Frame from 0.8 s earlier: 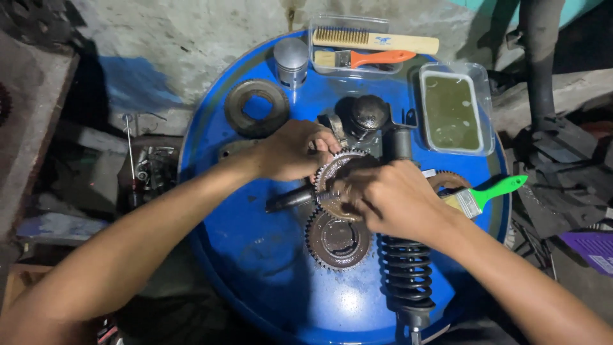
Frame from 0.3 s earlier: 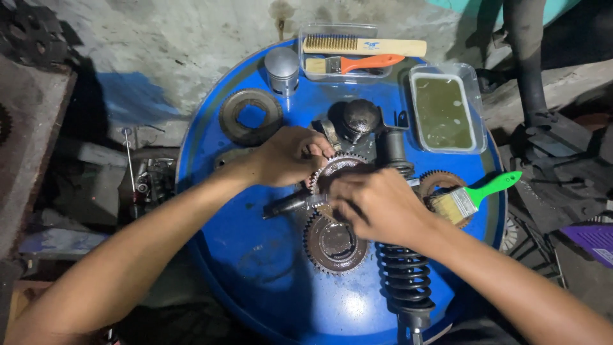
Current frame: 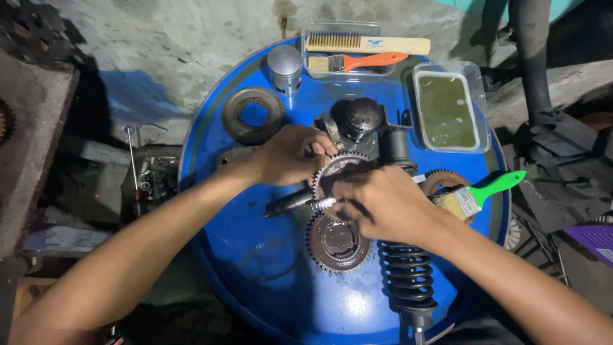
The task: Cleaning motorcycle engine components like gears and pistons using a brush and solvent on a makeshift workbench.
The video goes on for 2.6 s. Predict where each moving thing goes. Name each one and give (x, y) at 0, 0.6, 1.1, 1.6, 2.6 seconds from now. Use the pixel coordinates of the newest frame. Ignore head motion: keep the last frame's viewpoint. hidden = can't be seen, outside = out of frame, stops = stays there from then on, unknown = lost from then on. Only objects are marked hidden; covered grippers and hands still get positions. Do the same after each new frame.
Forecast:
small cleaning brush: (368, 192) (369, 189) (369, 189) (363, 183) (372, 177)

